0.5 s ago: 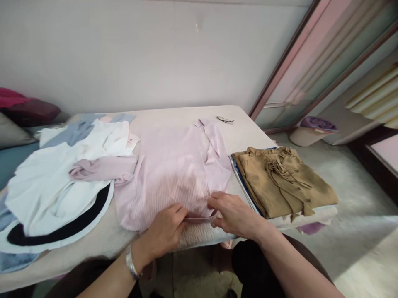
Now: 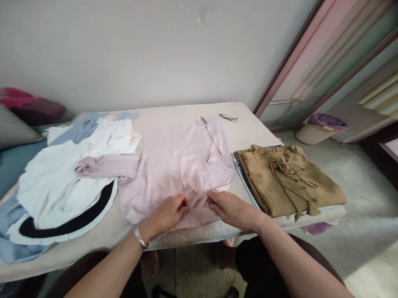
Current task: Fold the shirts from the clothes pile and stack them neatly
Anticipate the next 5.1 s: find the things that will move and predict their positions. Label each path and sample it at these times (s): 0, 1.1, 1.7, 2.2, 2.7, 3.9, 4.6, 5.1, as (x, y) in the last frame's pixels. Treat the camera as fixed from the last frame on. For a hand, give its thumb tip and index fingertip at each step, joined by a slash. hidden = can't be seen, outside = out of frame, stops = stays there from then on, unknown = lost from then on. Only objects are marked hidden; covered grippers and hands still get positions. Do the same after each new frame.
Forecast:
light pink ribbed shirt: (178, 168) (177, 173) (176, 175) (176, 170) (162, 174) (180, 178) (172, 180) (177, 180)
left hand: (190, 207)/(187, 209) (199, 215)/(195, 203) (164, 207)/(160, 197) (171, 207)/(167, 196) (138, 194)/(138, 197) (155, 231)/(157, 232) (144, 219)/(144, 217) (145, 220)/(149, 210)
right hand: (213, 205)/(213, 208) (205, 152)/(211, 151) (172, 152)/(179, 144) (155, 143)/(160, 136) (180, 182)/(184, 182) (213, 204)/(220, 207) (149, 155)/(155, 158) (158, 146)/(160, 145)

